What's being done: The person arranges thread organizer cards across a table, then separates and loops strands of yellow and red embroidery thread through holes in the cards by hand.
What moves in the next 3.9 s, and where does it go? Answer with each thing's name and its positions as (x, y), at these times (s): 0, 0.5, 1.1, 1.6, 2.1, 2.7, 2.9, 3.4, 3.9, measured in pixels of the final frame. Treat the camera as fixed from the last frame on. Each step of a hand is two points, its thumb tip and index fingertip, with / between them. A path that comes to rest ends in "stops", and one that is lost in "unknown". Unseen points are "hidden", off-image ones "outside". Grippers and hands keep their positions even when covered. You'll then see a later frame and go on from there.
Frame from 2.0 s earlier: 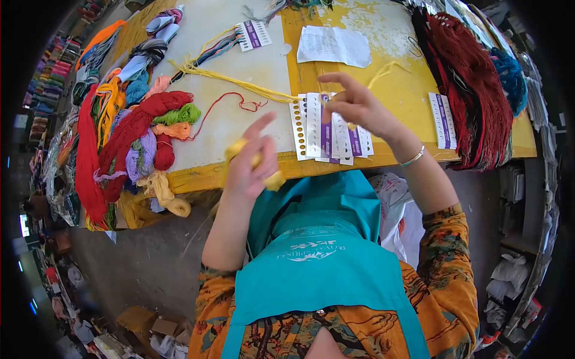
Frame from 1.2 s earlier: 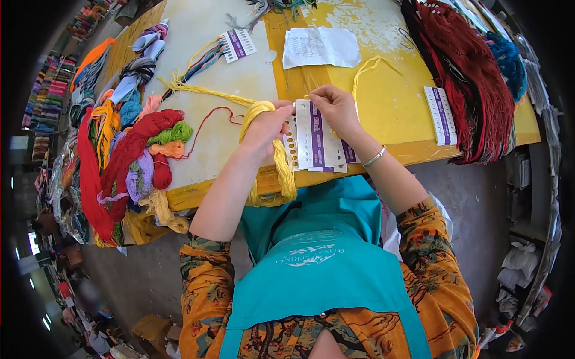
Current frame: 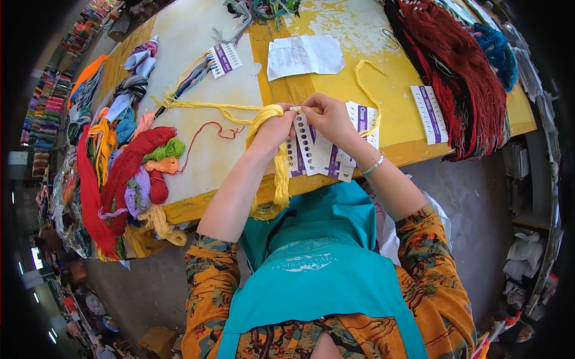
yellow thread skein: (277, 139) (273, 141) (274, 142) (258, 147) (273, 145) (208, 175) (185, 164) (237, 183) (252, 197)
yellow thread strand: (368, 94) (367, 93) (367, 92) (369, 94) (365, 93) (233, 115) (222, 108) (227, 109) (222, 107)
white and purple thread organizer card: (314, 144) (311, 145) (311, 145) (307, 149) (310, 149) (309, 147) (307, 147) (291, 139) (286, 139)
left hand: (296, 111)/(301, 113) (297, 112)/(302, 113) (297, 114)/(300, 116) (277, 118)/(280, 119) (295, 108)/(297, 120) (170, 109)/(169, 121) (140, 103)/(145, 100) (288, 170)/(293, 149) (287, 181)/(291, 161)
right hand: (305, 109)/(306, 108) (303, 112)/(306, 111) (302, 113)/(304, 111) (296, 116)/(302, 114) (294, 109)/(302, 114) (298, 113)/(303, 118) (300, 116)/(300, 118) (296, 108)/(300, 107) (328, 177)/(330, 144)

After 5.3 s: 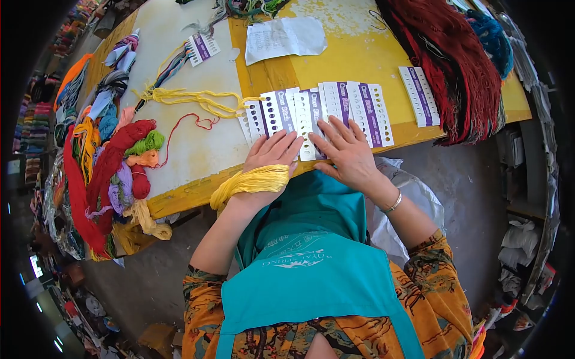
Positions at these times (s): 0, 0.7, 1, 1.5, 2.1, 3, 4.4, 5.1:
yellow thread skein: (252, 181) (249, 180) (250, 181) (248, 182) (233, 178) (211, 178) (243, 187) hidden
white and purple thread organizer card: (262, 120) (260, 120) (259, 120) (256, 118) (257, 131) (242, 137) (240, 132) hidden
left hand: (293, 164)/(299, 141) (291, 162)/(293, 132) (292, 163)/(294, 136) (290, 164)/(292, 137) (267, 153)/(255, 125) (244, 164)/(246, 138) (286, 173)/(287, 143) unknown
right hand: (318, 165)/(314, 136) (324, 145)/(321, 129) (324, 153)/(325, 133) (318, 151)/(318, 130) (317, 151)/(317, 131) unknown

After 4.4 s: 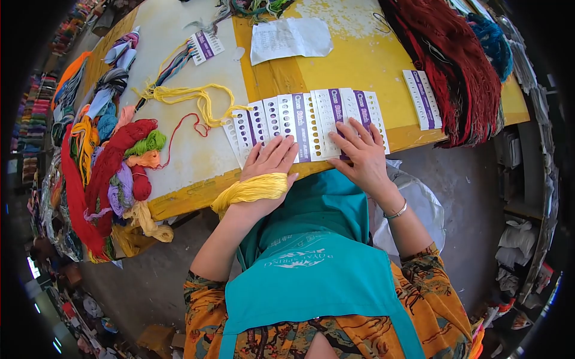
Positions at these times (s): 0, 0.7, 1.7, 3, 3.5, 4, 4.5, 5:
white and purple thread organizer card: hidden hidden hidden (316, 128) (316, 128) (316, 128) (318, 129) (364, 150)
white and purple thread organizer card: hidden hidden hidden hidden (396, 103) (401, 118) stops
white and purple thread organizer card: hidden hidden hidden hidden (372, 92) (367, 110) stops
right hand: (334, 160)/(335, 136) (341, 165)/(347, 135) (379, 145)/(378, 135) (359, 140)/(362, 130) (388, 123)/(387, 105) (344, 177)/(349, 153) (345, 168)/(345, 155) (395, 170)/(392, 166)

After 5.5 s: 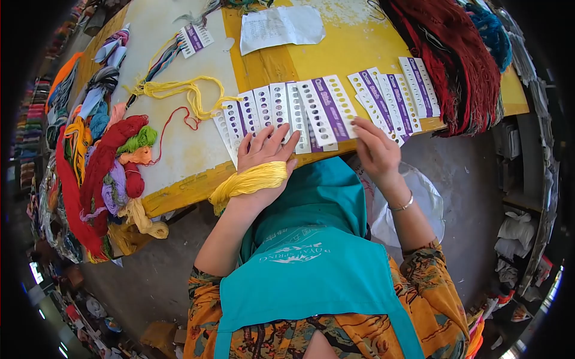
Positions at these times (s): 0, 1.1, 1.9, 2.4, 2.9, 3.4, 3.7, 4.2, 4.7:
yellow thread skein: hidden (253, 179) (256, 211) (318, 169) (295, 177) (242, 200) (248, 189) (256, 181) (254, 180)
white and purple thread organizer card: (329, 109) (318, 115) stops
white and purple thread organizer card: (402, 103) (402, 103) (416, 105) (416, 137) (405, 143) (360, 118) (339, 120) stops
white and purple thread organizer card: (375, 101) (375, 101) (379, 99) (348, 124) (318, 139) (265, 166) (272, 158) (306, 158) (351, 109)
white and purple thread organizer card: hidden hidden hidden hidden (319, 137) (258, 141) (273, 135) (287, 168) (298, 164)
right hand: (361, 136)/(359, 130) (362, 154)/(362, 134) (406, 140)/(401, 123) (377, 174)/(375, 158) (383, 144)/(380, 148) (360, 112)/(357, 125) (367, 125)/(376, 127) (330, 150)/(332, 153) (371, 110)/(370, 117)

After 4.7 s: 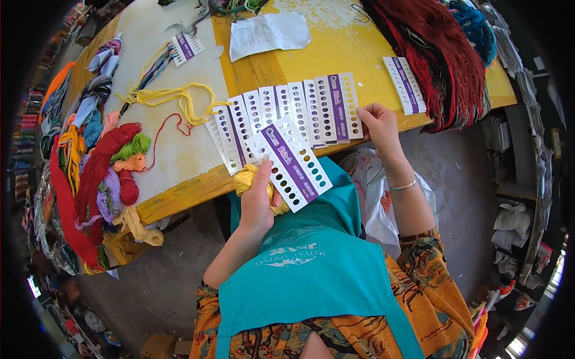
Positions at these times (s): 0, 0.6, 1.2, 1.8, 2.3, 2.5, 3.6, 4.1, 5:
yellow thread skein: (246, 180) (253, 174) (188, 236) (122, 293) hidden hidden (203, 240) (205, 243) (182, 244)
white and purple thread organizer card: (338, 108) (326, 111) stops
white and purple thread organizer card: (289, 164) (298, 159) (356, 108) (354, 109) stops
left hand: (265, 162)/(273, 161) (272, 155)/(280, 152) (135, 220)/(157, 205) (73, 318)/(70, 313) (112, 258)/(125, 266) (135, 234)/(139, 233) (177, 220)/(182, 222) (179, 224)/(184, 226) (164, 234)/(175, 230)
right hand: (358, 109)/(357, 116) (323, 165)/(323, 165) (370, 114)/(368, 119) unknown

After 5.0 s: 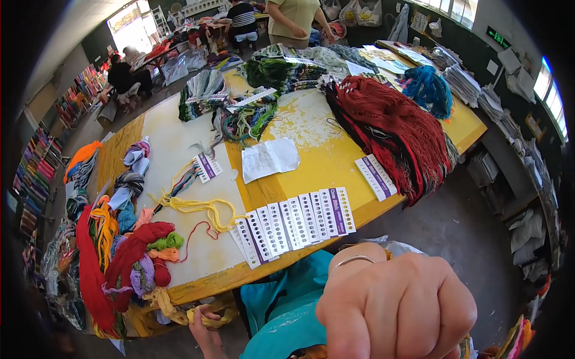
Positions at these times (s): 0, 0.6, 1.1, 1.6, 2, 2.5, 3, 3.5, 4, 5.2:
yellow thread skein: (211, 319) (203, 304) (211, 283) (216, 281) (216, 280) (214, 279) (207, 290) (199, 347) (180, 312) (242, 237)
yellow thread strand: hidden hidden hidden (221, 267) (223, 268) (224, 267) (218, 264) (294, 173) (285, 179) (300, 180)
left hand: (196, 309)/(206, 307) (188, 291)/(195, 281) (208, 273)/(216, 259) (212, 270)/(218, 258) (216, 270)/(219, 258) (218, 270)/(218, 258) (197, 282)/(204, 283) outside (169, 287)/(173, 263) (251, 211)/(256, 213)
right hand: outside/(428, 351) (240, 223)/(244, 226) (220, 275)/(219, 274) (229, 262)/(230, 263) (229, 261)/(230, 262) (228, 258)/(229, 259) (222, 258)/(223, 263) (320, 84)/(324, 87) (291, 169)/(281, 155) (265, 208)/(268, 208)

